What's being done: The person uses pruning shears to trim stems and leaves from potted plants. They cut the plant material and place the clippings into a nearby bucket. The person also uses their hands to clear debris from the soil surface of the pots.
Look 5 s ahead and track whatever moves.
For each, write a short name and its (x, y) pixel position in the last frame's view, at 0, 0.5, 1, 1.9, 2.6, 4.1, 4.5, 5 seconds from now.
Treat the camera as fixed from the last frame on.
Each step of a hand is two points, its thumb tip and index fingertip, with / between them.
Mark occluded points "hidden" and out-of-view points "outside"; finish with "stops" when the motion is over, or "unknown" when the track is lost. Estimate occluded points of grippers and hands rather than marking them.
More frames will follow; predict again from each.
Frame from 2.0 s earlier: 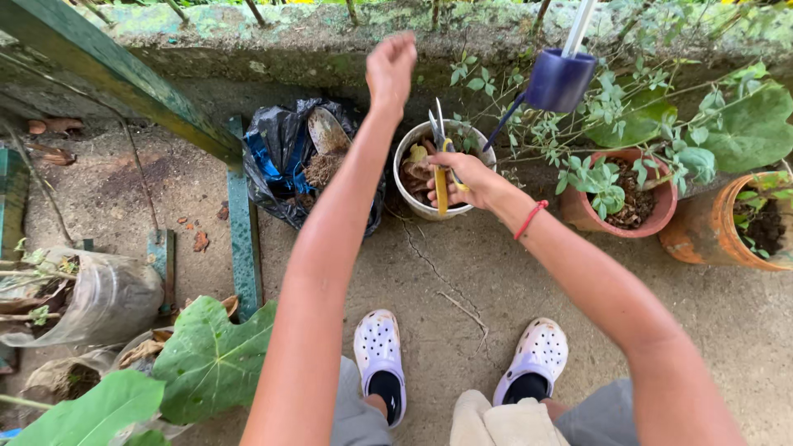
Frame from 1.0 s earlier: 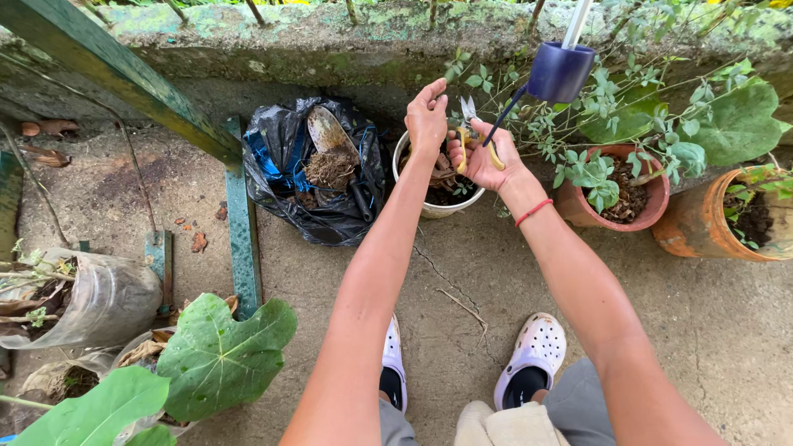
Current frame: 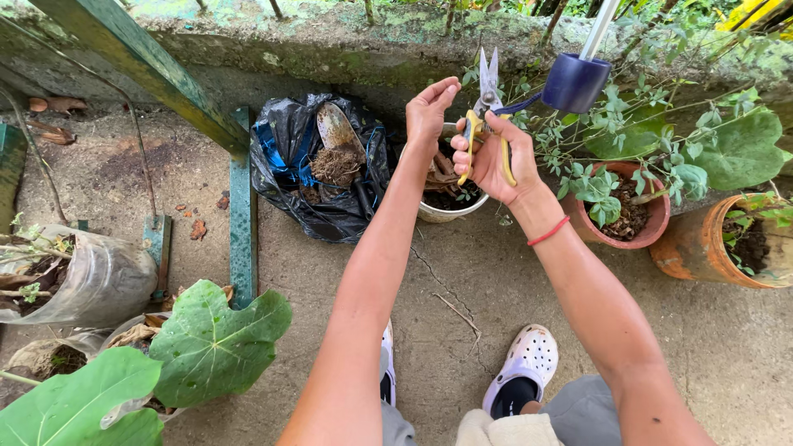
yellow-handled pruning shears: (488, 114) (476, 113) (483, 103) (483, 96) (473, 102) (517, 133) (511, 139) (727, 88)
left hand: (453, 88)/(454, 79) (465, 92)/(465, 88) (458, 95)/(468, 83) (459, 99)/(463, 84) (461, 89)/(459, 89) (542, 65)/(553, 66) (538, 28)/(541, 24) (594, 20)/(594, 15)
right hand: (490, 112)/(460, 127) (481, 110)/(454, 125) (486, 98)/(457, 107) (496, 78)/(464, 100) (483, 92)/(450, 120) (530, 103)/(508, 120) (525, 114)/(502, 137) (742, 73)/(668, 92)

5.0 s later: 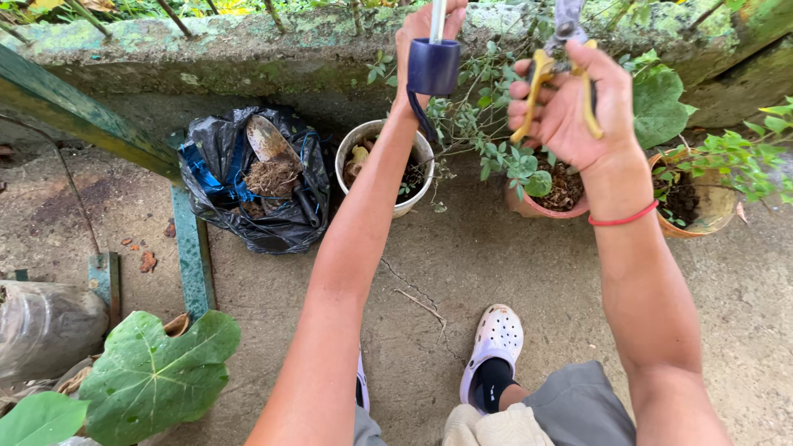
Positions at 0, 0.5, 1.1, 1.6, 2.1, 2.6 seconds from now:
yellow-handled pruning shears: (564, 62) (575, 52) (551, 64) (465, 75) (419, 111) (484, 127)
left hand: (459, 12)/(461, 7) (531, 1)/(516, 6) (507, 1)/(495, 6) (421, 11)/(413, 14) (307, 47)/(300, 44) (387, 139)/(376, 148)
right hand: (571, 47)/(520, 72) (596, 26)/(544, 53) (550, 43)/(521, 73) (461, 74)/(444, 93) (407, 102)/(403, 118) (479, 141)/(471, 151)

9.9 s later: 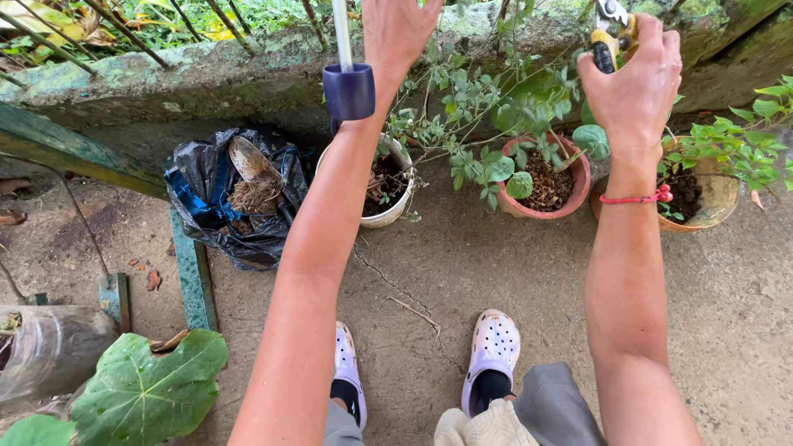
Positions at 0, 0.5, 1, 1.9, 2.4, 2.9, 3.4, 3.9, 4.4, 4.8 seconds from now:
yellow-handled pruning shears: (610, 27) (508, 106) (488, 132) (466, 158) (459, 165) (457, 161) (446, 156) (469, 161) (397, 181) (363, 182)
leafy green stem cutting: hidden (450, 89) (450, 89) (447, 81) (451, 81) (452, 81) (450, 82) (431, 66) (329, 106) (254, 126)
right hand: (596, 68)/(632, 32) (491, 134)/(514, 113) (471, 156)/(483, 155) (462, 183)/(492, 172) (460, 191)/(490, 187) (455, 186)/(482, 183) (443, 180)/(467, 166) (462, 184)/(501, 181) (391, 201)/(423, 206) (359, 204)/(393, 201)

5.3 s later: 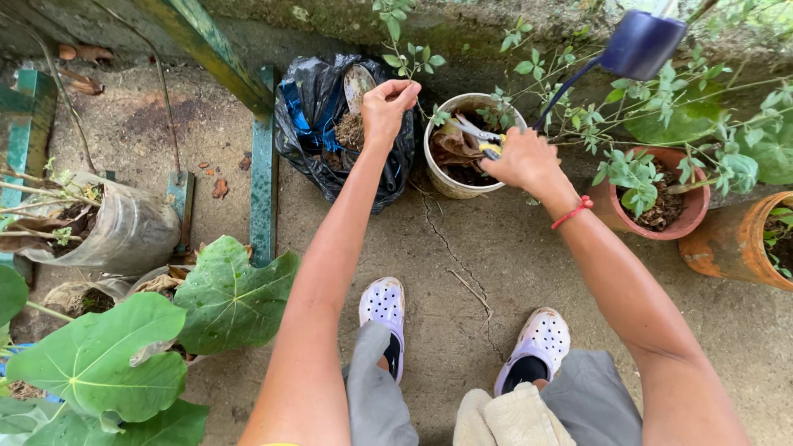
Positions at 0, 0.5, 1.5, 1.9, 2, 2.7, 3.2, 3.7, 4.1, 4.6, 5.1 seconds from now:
yellow-handled pruning shears: (488, 144) (467, 128) (443, 137) (442, 134) (442, 133) (399, 81) (459, 110) (457, 145) (458, 147) (463, 144) (412, 118)
leafy green stem cutting: (408, 55) (398, 56) (377, 45) (371, 44) (373, 44) (307, 16) (359, 31) (394, 35) (385, 39) (384, 35) (335, 24)
bunch of yellow and brown dead leaves: (456, 139) (456, 139) (453, 127) (452, 124) (451, 124) (352, 94) (339, 132) stops
curled dark brown dead leaf: (451, 149) (444, 142) (422, 247) stops
long tan dried leaf: (472, 125) (472, 125) (472, 125) (472, 125) (472, 125) (472, 125) (472, 125) (472, 125) (464, 128) (459, 123) (393, 113)
left hand: (415, 86)/(413, 84) (408, 87)/(405, 85) (384, 74)/(381, 70) (384, 76)/(380, 71) (384, 78)/(380, 72) (302, 25)/(299, 19) (360, 50)/(357, 45) (396, 56)/(395, 53) (389, 58)/(388, 57) (389, 58)/(387, 54) (336, 43)/(333, 38)
right hand: (479, 167)/(504, 147) (458, 143)/(458, 140) (434, 145)/(440, 149) (435, 143)/(445, 144) (437, 143)/(447, 140) (398, 89)/(384, 95) (451, 135)/(470, 125) (455, 166)/(460, 157) (459, 170)/(465, 166) (462, 165)/(465, 137) (409, 142)/(405, 129)

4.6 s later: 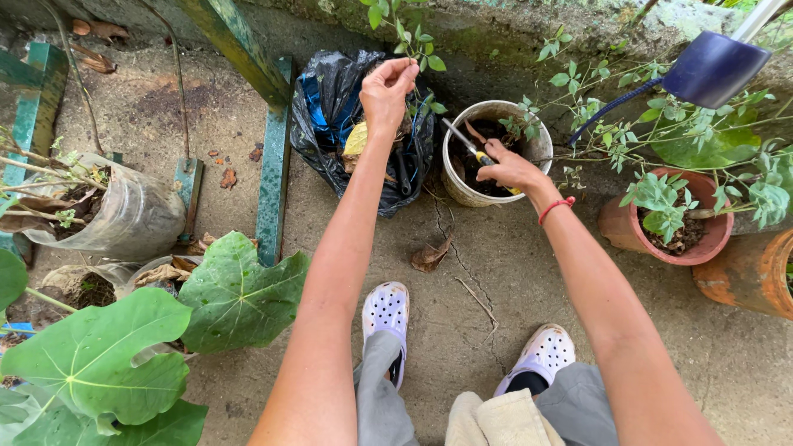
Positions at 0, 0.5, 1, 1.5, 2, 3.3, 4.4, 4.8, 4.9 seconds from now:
yellow-handled pruning shears: (481, 156) (434, 128) (479, 130) (487, 159) (494, 150) (480, 161) (427, 165) (432, 172) (447, 181)
leafy green stem cutting: (410, 41) (361, 26) (375, 25) (406, 37) (393, 32) (457, 57) (422, 39) (409, 48) (411, 50)
long tan dried leaf: (477, 134) (418, 124) (410, 116) (410, 116) (410, 116) (410, 116) (410, 116) hidden hidden
left hand: (413, 64)/(412, 60) (361, 46)/(357, 40) (374, 46)/(370, 41) (408, 59)/(407, 55) (394, 51)/(392, 46) (461, 83)/(459, 80) (414, 58)/(411, 52) (402, 70)/(398, 65) (404, 75)/(401, 70)
right hand: (480, 178)/(483, 149) (429, 153)/(426, 138) (465, 148)/(469, 141) (480, 172)/(486, 167) (484, 163)/(481, 156) (472, 169)/(502, 141) (422, 171)/(422, 127) (420, 181)/(401, 151) (438, 182)/(423, 164)

